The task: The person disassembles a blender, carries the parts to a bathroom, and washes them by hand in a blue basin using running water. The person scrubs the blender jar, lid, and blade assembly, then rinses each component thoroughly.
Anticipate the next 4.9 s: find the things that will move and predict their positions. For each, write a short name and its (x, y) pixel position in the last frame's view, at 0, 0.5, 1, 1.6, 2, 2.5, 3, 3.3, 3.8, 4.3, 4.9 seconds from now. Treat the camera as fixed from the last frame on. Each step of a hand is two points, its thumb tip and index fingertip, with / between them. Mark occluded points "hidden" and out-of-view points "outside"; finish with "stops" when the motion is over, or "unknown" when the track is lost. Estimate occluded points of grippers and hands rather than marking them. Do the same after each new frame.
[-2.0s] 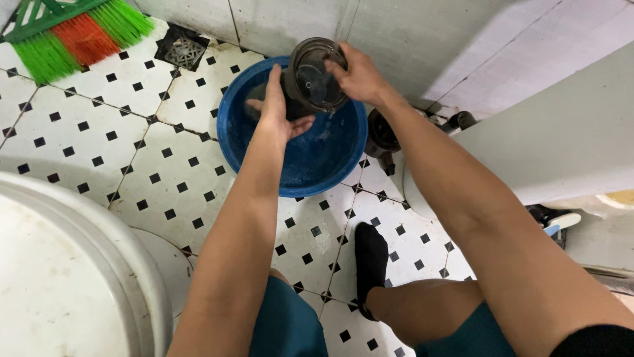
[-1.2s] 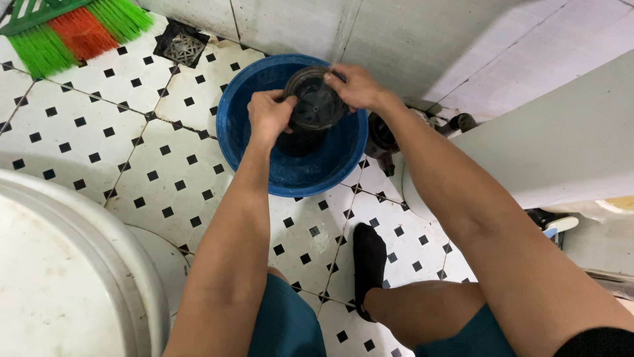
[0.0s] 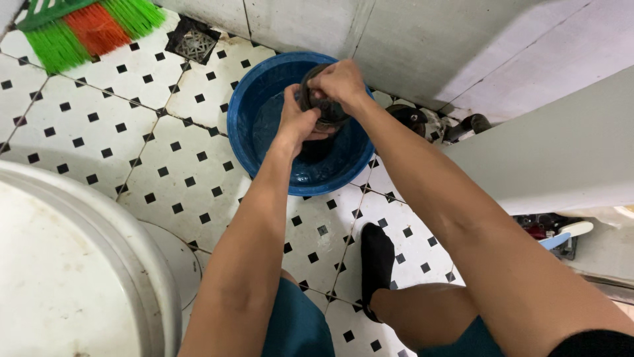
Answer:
smoky translucent blender jar: (321, 112) (317, 117) (315, 122) (317, 120) (319, 125) (323, 124) (326, 126) stops
left hand: (317, 111)/(304, 85) (313, 115)/(294, 89) (288, 90)/(294, 99) (285, 95)/(296, 93) (283, 92)/(298, 94) (294, 92)/(304, 95) (305, 105)/(307, 98) (303, 106)/(312, 99) (302, 107)/(310, 99) (304, 111)/(309, 101) (311, 120)/(309, 104)
right hand: (312, 83)/(316, 88) (302, 101)/(312, 103) (295, 91)/(298, 86) (294, 92)/(298, 95) (297, 106)/(297, 106) (305, 103)/(306, 103) (310, 107)/(311, 107) (311, 115)/(310, 114) (314, 117)/(311, 116) (311, 111)/(313, 112) (312, 111)/(316, 111)

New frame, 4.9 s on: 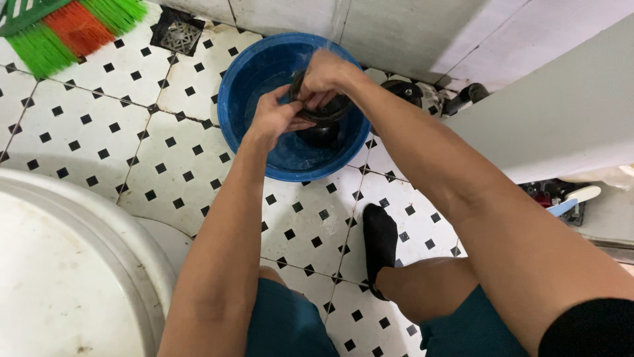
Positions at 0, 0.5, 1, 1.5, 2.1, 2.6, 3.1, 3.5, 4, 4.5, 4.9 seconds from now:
left hand: (301, 103)/(298, 87) (307, 104)/(304, 86) (303, 100)/(291, 88) (316, 107)/(304, 84) (316, 94)/(306, 86) (319, 98)/(307, 86) (314, 101)/(307, 75) (310, 99)/(299, 86) (305, 89)/(295, 80) (291, 78)/(293, 75) (300, 89)/(298, 78)
right hand: (302, 94)/(307, 93) (306, 92)/(311, 92) (306, 99)/(315, 97) (314, 81)/(323, 80) (317, 85)/(324, 82) (317, 70)/(325, 66) (308, 90)/(312, 87) (309, 74)/(316, 77) (302, 83)/(302, 84) (302, 96)/(301, 95) (313, 63)/(315, 69)

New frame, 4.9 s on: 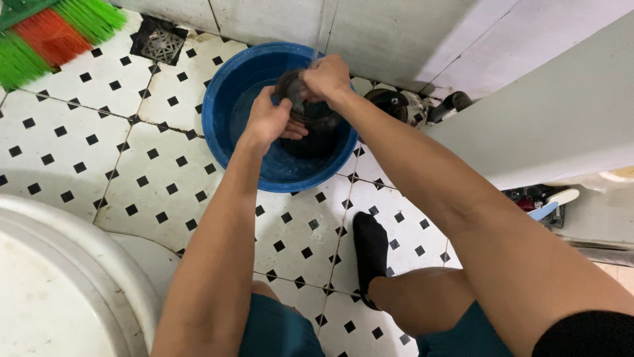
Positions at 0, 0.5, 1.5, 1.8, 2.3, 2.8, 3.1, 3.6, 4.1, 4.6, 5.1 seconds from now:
smoky translucent blender jar: (309, 113) (311, 106) (313, 97) (313, 102) (304, 83) (294, 93) (292, 92) (300, 92) (297, 90) (290, 100) (309, 110)
left hand: (288, 99)/(285, 88) (299, 88)/(291, 78) (294, 56)/(303, 63) (297, 62)/(301, 66) (296, 94)/(278, 71) (275, 101)/(270, 70) (273, 90)/(266, 75) (281, 78)/(279, 70) (285, 76)/(277, 86) (264, 80)/(267, 76) (279, 88)/(279, 89)
right hand: (301, 73)/(302, 78) (307, 46)/(300, 55) (331, 86)/(328, 79) (321, 94)/(316, 88) (324, 92)/(327, 75) (306, 115)/(302, 107) (304, 118)/(296, 114) (296, 113)/(298, 108) (306, 114)/(309, 108) (281, 107)/(289, 111) (296, 118)/(301, 115)

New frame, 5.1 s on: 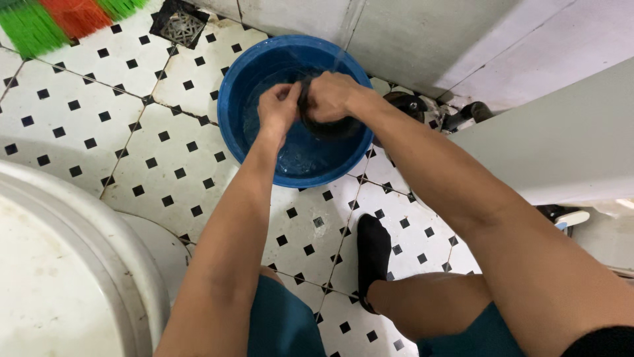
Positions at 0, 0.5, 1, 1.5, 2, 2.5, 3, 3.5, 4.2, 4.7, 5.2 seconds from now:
smoky translucent blender jar: (327, 107) (314, 85) (319, 99) (313, 82) (321, 77) (309, 83) (298, 62) (298, 76) (317, 75) (324, 68) (323, 65)
left hand: (299, 82)/(298, 83) (291, 90)/(296, 94) (291, 80)/(288, 82) (308, 78)/(300, 59) (331, 64)/(335, 53) (260, 102)/(255, 107) (211, 89)/(243, 89) (271, 83)/(270, 74) (300, 79)/(273, 53) (311, 76)/(287, 53) (307, 78)/(289, 54)
right hand: (313, 115)/(318, 112) (296, 88)/(303, 96) (311, 116)/(311, 108) (305, 65)/(304, 67) (337, 65)/(337, 53) (314, 45)/(308, 28) (356, 29)/(350, 40) (361, 54)/(356, 67) (355, 54)/(349, 54) (341, 126)/(329, 113) (337, 111)/(333, 104)

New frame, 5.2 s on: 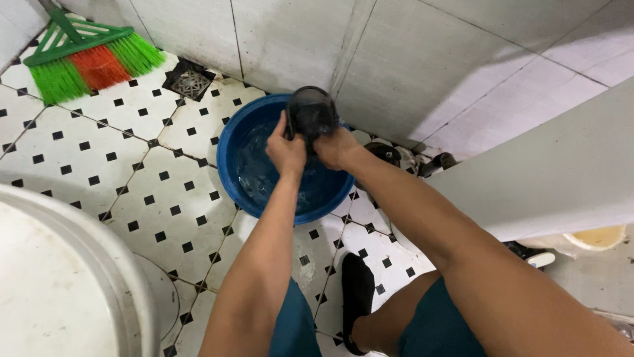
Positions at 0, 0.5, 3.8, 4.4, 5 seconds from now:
black auger blade piece: (382, 156) (382, 156) (380, 165) (378, 172) (379, 147)
left hand: (299, 129)/(284, 110) (298, 131)/(295, 131) outside (369, 192)/(359, 162) (380, 178)/(358, 151)
right hand: (325, 157)/(321, 151) (311, 159)/(315, 151) (373, 152)/(364, 143) (375, 172)/(388, 159) (380, 146)/(390, 131)

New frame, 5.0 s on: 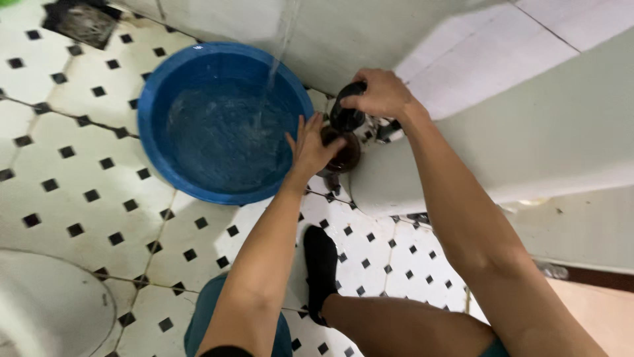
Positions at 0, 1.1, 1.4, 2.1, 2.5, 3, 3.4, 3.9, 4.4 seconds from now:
black auger blade piece: (348, 108) (263, 119) (272, 118) (256, 112) (262, 102) (276, 84) (257, 95) (265, 101) (267, 102)
left hand: (345, 142)/(320, 111) (277, 132)/(239, 107) (276, 133)/(249, 103) (266, 125)/(227, 97) (253, 118)/(237, 101) (254, 85)/(286, 81) (243, 85)/(264, 87) (251, 89)/(272, 92) (247, 86)/(267, 87)
right hand: (347, 106)/(357, 89) (261, 116)/(263, 108) (265, 109)/(269, 113) (248, 110)/(253, 111) (251, 116)/(270, 88) (264, 102)/(282, 73) (259, 101)/(271, 84) (273, 109)/(275, 84) (269, 124)/(258, 83)

